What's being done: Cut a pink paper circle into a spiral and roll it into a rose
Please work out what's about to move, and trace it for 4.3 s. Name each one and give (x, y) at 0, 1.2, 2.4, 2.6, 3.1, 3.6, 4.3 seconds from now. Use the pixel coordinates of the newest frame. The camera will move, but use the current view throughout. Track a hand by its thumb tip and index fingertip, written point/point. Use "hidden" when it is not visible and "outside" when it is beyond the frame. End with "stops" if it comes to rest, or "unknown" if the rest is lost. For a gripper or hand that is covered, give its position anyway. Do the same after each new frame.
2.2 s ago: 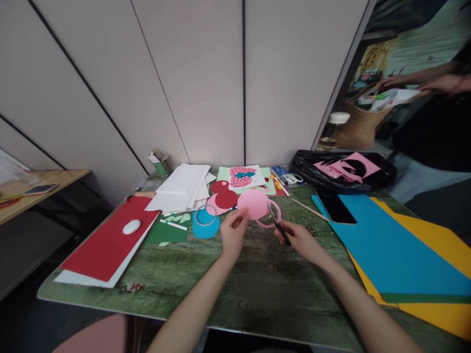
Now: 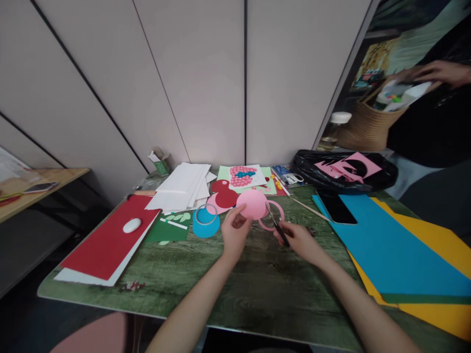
left hand: (250, 218)/(245, 206) (252, 220)/(254, 214) (256, 222)/(252, 208) (256, 222)/(252, 209) (253, 220)/(251, 211) (252, 219)/(247, 206) (255, 222)/(252, 208)

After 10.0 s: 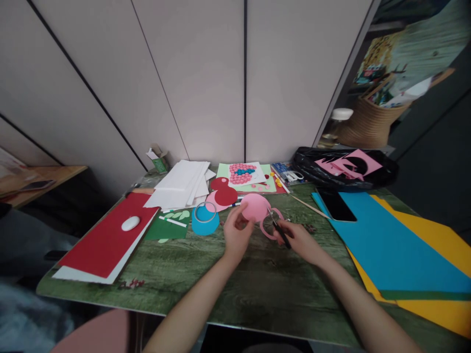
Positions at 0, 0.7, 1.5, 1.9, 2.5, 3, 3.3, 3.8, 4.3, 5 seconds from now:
left hand: (253, 218)/(247, 204) (253, 219)/(251, 208) (250, 217)/(248, 207) (255, 219)/(251, 208) (253, 220)/(253, 212) (251, 218)/(249, 208) (251, 218)/(247, 206) (255, 222)/(250, 207) (255, 220)/(251, 209) (250, 217)/(250, 212)

